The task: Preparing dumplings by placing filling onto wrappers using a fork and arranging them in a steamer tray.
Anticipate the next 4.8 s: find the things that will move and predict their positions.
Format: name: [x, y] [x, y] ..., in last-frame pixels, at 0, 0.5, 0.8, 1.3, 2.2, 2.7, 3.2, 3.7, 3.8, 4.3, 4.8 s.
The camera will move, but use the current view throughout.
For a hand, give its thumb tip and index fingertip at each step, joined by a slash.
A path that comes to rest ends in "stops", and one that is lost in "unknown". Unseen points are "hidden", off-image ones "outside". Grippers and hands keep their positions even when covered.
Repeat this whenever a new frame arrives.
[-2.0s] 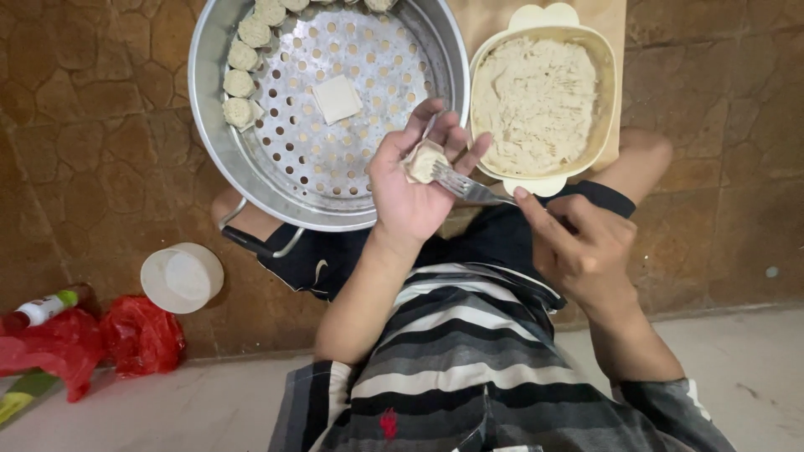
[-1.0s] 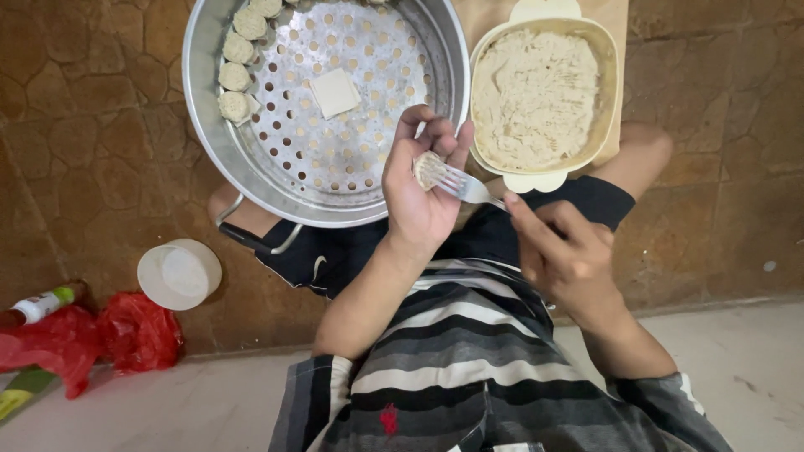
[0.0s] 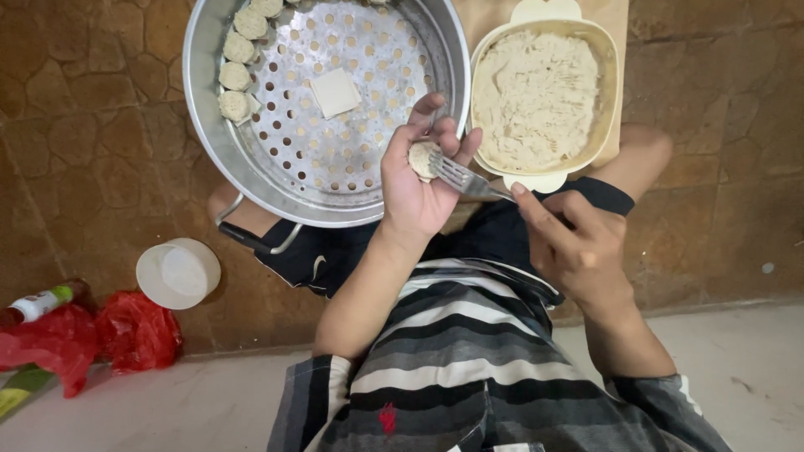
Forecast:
metal fork: [479, 186] [479, 198] [474, 202] [479, 204] [482, 193] stops
left hand: [422, 122]/[433, 97] [417, 133]/[419, 109] [423, 138]/[422, 113] [413, 134]/[411, 115] [415, 122]/[431, 88] [421, 131]/[429, 104] [422, 134]/[425, 111] [414, 134]/[417, 111] [419, 135]/[418, 110] [431, 133]/[439, 95] [428, 138]/[432, 108]
right hand: [544, 200]/[514, 182] [537, 214]/[512, 195] [533, 215]/[508, 199] [549, 214]/[516, 200] [557, 211]/[518, 187] [544, 206]/[508, 184] [538, 203]/[505, 186] [541, 208]/[515, 191] [541, 203]/[514, 189] [554, 201]/[514, 184] [547, 208]/[510, 187]

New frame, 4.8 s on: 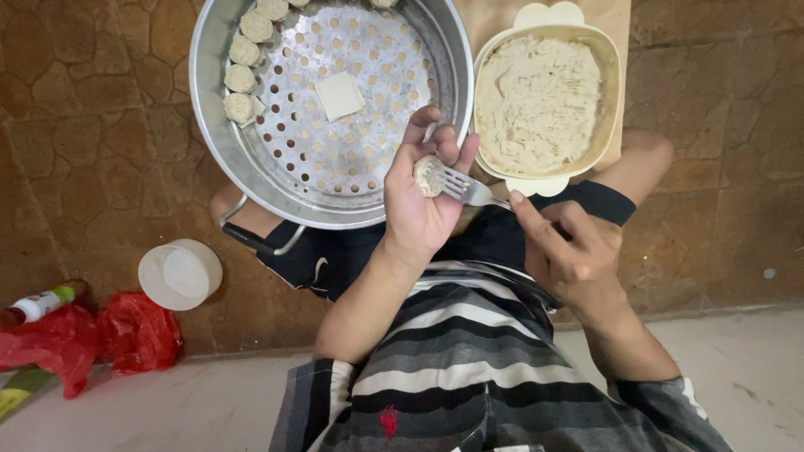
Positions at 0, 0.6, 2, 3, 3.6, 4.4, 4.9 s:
left hand: [429, 141]/[433, 112] [427, 140]/[424, 106] [424, 149]/[416, 111] [427, 155]/[418, 117] [431, 149]/[423, 116] [424, 142]/[422, 102] [433, 131]/[436, 98]
right hand: [547, 212]/[510, 191] [564, 215]/[517, 189] [556, 215]/[519, 194] [557, 210]/[515, 186] [538, 209]/[506, 190] [543, 206]/[518, 192] [555, 197]/[520, 180]

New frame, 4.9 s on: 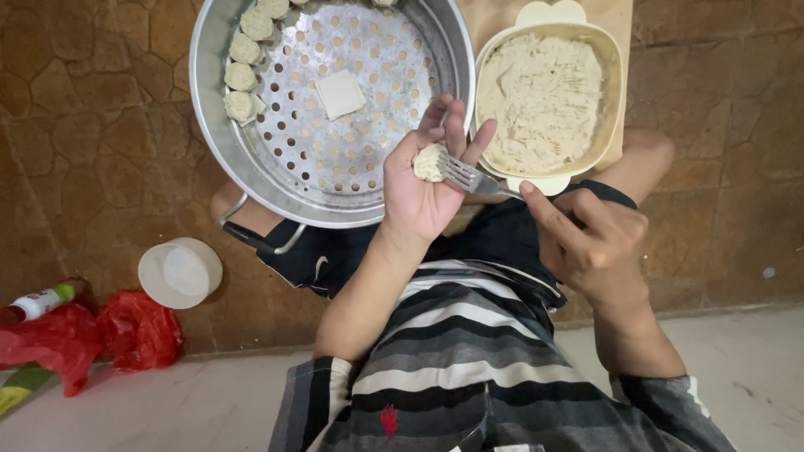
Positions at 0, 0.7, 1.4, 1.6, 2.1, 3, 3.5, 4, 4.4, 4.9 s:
metal fork: [487, 185] [484, 201] [484, 202] [479, 196] [497, 191] [489, 201] [489, 198] [496, 200] [490, 188] [491, 195]
left hand: [435, 132]/[438, 98] [429, 137]/[432, 108] [437, 147]/[432, 117] [438, 148]/[435, 118] [428, 142]/[422, 116] [434, 137]/[435, 109] [424, 136]/[420, 116] [421, 134]/[416, 112] [411, 119]/[431, 88] [423, 127]/[426, 99]
right hand: [557, 198]/[522, 181] [546, 210]/[518, 194] [547, 213]/[518, 198] [543, 214]/[507, 191] [557, 207]/[531, 191] [557, 221]/[522, 197] [565, 216]/[524, 197] [567, 216]/[529, 197] [560, 209]/[529, 186] [556, 217]/[530, 195]

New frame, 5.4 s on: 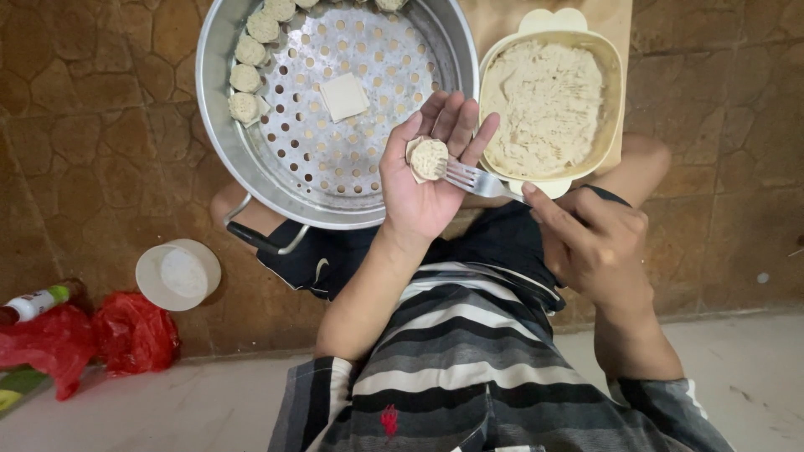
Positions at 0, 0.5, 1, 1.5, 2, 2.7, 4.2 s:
metal fork: [491, 186] [490, 177] [490, 186] [474, 202] [477, 195] [493, 191] [484, 195]
filled dumpling: [428, 158] [427, 154] [425, 155] [423, 155] [420, 156] [424, 160] [434, 176]
left hand: [416, 116]/[439, 97] [412, 113]/[439, 94] [418, 120]/[430, 99] [417, 121]/[424, 100] [416, 122]/[421, 100] [421, 126]/[425, 102] [439, 144]/[440, 109]
right hand: [550, 207]/[527, 188] [550, 203]/[526, 180] [547, 205]/[527, 188] [541, 211]/[510, 202] [541, 213]/[511, 199] [550, 205]/[524, 192] [554, 214]/[515, 192]

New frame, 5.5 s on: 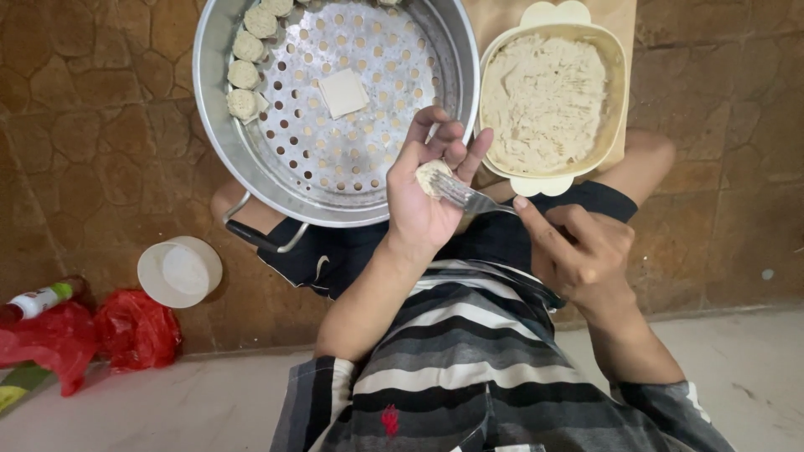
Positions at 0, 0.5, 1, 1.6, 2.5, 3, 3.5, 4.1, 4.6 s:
left hand: [436, 144]/[435, 113] [436, 142]/[432, 113] [440, 138]/[445, 93] [419, 131]/[427, 105] [432, 138]/[432, 110] [436, 144]/[438, 117] [435, 140]/[431, 115] [442, 136]/[453, 98] [427, 138]/[424, 111]

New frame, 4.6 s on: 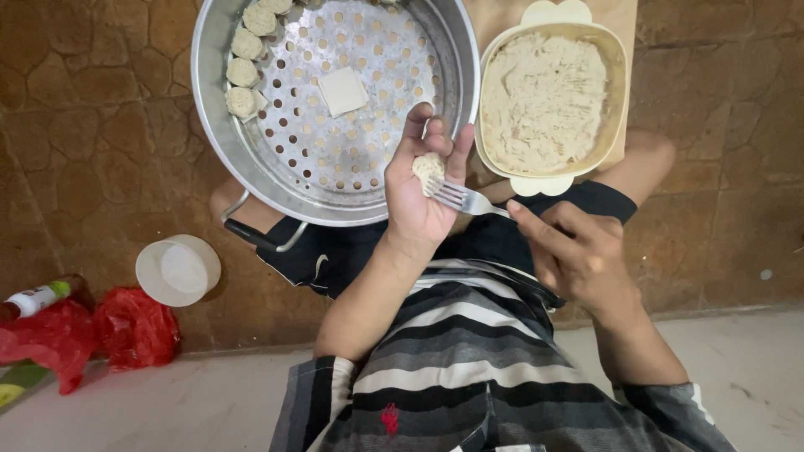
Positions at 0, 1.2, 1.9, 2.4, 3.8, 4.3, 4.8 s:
metal fork: [477, 203] [493, 190] [569, 115] [556, 111] [595, 156] stops
filled dumpling: [428, 171] [433, 158] [418, 156] [418, 148] [468, 114] [485, 118] [458, 110]
single square dumpling wrapper: hidden [430, 166] [418, 159] [416, 151] [411, 134] [383, 111] [356, 112]
left hand: [426, 137]/[422, 110] [418, 133]/[445, 96] [395, 114]/[432, 81] [378, 96]/[454, 49] [410, 123]/[426, 49] [403, 129]/[383, 49] [443, 123]/[446, 101]
right hand: [540, 216]/[508, 204] [555, 208]/[531, 191] [608, 155]/[601, 131] [578, 144]/[595, 109] [474, 124]/[469, 86] [500, 131]/[487, 89] [465, 129]/[457, 83]

